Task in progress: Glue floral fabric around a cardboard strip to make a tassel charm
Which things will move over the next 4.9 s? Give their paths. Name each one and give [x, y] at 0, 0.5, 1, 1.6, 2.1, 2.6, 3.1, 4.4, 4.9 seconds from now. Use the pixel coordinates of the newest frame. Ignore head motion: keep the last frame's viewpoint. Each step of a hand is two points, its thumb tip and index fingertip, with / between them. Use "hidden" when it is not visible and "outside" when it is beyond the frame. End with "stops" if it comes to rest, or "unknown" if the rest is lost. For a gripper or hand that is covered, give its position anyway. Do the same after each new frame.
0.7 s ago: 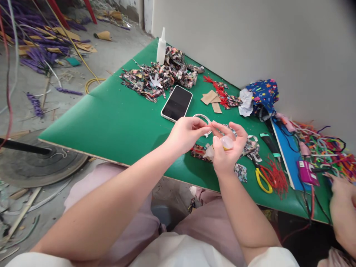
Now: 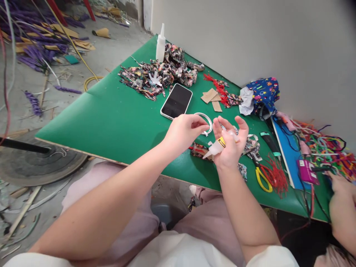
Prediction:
small glue bottle with yellow label: [219, 145] [220, 144] [220, 142] [216, 141] [212, 136] [220, 141] [237, 152] [240, 158] [237, 157]
floral fabric and cardboard charm with red tassel: [199, 151] [199, 151] [199, 151] [199, 151] [197, 150] [200, 150] [207, 152] [217, 153] [213, 151]
left hand: [209, 127]/[208, 130] [211, 123]/[214, 125] [210, 124]/[211, 127] [198, 133]/[192, 139] [188, 146]/[186, 147] [190, 148]/[187, 148] [193, 154]/[196, 140] [205, 169]/[196, 169] [206, 176]/[203, 176]
right hand: [223, 130]/[238, 120] [222, 131]/[237, 120] [219, 132]/[235, 119] [210, 132]/[225, 119] [204, 129]/[217, 116] [213, 134]/[225, 121] [233, 143]/[249, 132] [249, 155]/[247, 154] [245, 155]/[242, 153]

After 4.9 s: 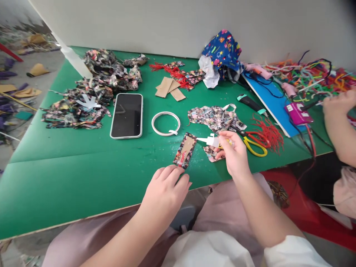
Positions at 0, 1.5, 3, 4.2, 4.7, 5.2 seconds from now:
small glue bottle with yellow label: [216, 142] [215, 142] [214, 155] [215, 139] [212, 153] [214, 135]
right hand: [221, 137]/[220, 134] [217, 137]/[218, 132] [209, 153]/[213, 140] [209, 140]/[216, 123] [206, 154]/[210, 134] [209, 136]/[216, 118]

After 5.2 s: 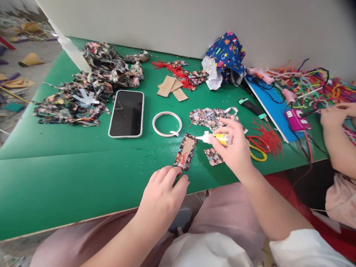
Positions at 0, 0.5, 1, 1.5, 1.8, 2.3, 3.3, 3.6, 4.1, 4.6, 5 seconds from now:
small glue bottle with yellow label: [217, 139] [211, 135] [204, 136] [205, 137] [204, 139] [204, 136] [198, 152] [200, 152] [198, 151] [196, 146] [194, 147]
left hand: [185, 182]/[187, 182] [178, 172]/[179, 166] [175, 172]/[176, 172] [174, 174]/[175, 175] stops
right hand: [211, 139]/[220, 121] [205, 135]/[213, 117] [198, 136]/[204, 117] [198, 139]/[205, 118] [197, 140]/[203, 120] [198, 137]/[204, 117] [191, 154]/[193, 128] [193, 154]/[196, 128] [192, 153]/[193, 126] [186, 154]/[185, 120] [184, 153]/[183, 120]

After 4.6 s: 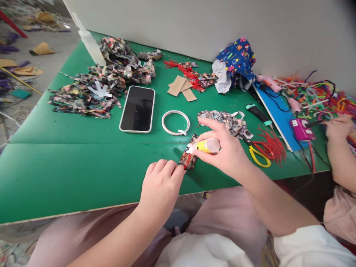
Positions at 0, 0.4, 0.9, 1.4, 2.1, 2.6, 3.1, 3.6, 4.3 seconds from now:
small glue bottle with yellow label: [206, 146] [204, 147] [215, 128] [225, 134] [236, 136] [213, 156] [217, 167] [218, 161] [227, 153]
floral fabric and cardboard charm with red tassel: [189, 156] [189, 156] [192, 153] [193, 154] [198, 154] [169, 181] stops
left hand: [179, 173]/[180, 173] [178, 173]/[180, 172] [179, 172]/[181, 172] [182, 170]/[181, 172] [190, 165]/[188, 161] [221, 163]/[221, 138] [230, 176]/[224, 155] [219, 161]/[213, 132] [246, 169]/[234, 164]
right hand: [195, 153]/[198, 120] [193, 152]/[196, 120] [203, 132]/[212, 104] [214, 136]/[223, 110] [241, 128]/[233, 126] [209, 147]/[210, 165] [211, 153]/[210, 188] [228, 169]/[221, 151] [273, 173]/[235, 125]

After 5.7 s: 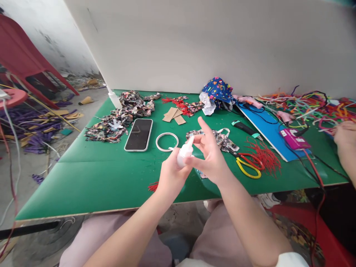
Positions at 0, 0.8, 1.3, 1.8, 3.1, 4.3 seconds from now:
small glue bottle with yellow label: [185, 154] [187, 154] [186, 156] [187, 156] [195, 151] [199, 152]
left hand: [193, 159]/[188, 158] [193, 162]/[189, 157] [193, 164]/[191, 151] [192, 163]/[190, 159] [196, 162]/[189, 166] [203, 165]/[198, 161]
right hand: [190, 153]/[198, 119] [184, 159]/[203, 118] [187, 159]/[204, 119] [187, 159]/[204, 116] [198, 147]/[206, 119] [201, 147]/[211, 118]

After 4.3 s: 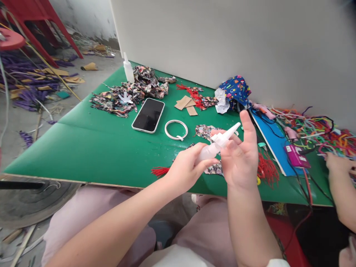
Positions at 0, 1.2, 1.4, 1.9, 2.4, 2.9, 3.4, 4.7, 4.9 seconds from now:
small glue bottle with yellow label: [216, 146] [218, 147] [221, 146] [221, 146] [219, 146] [222, 145] [221, 145] [208, 145] [208, 146]
right hand: [227, 141]/[244, 113] [232, 143]/[252, 111] [233, 144]/[258, 109] [231, 144]/[257, 109] [233, 139]/[246, 110] [239, 137]/[248, 110] [236, 138]/[249, 110] [217, 145]/[242, 112] [223, 141]/[239, 109]

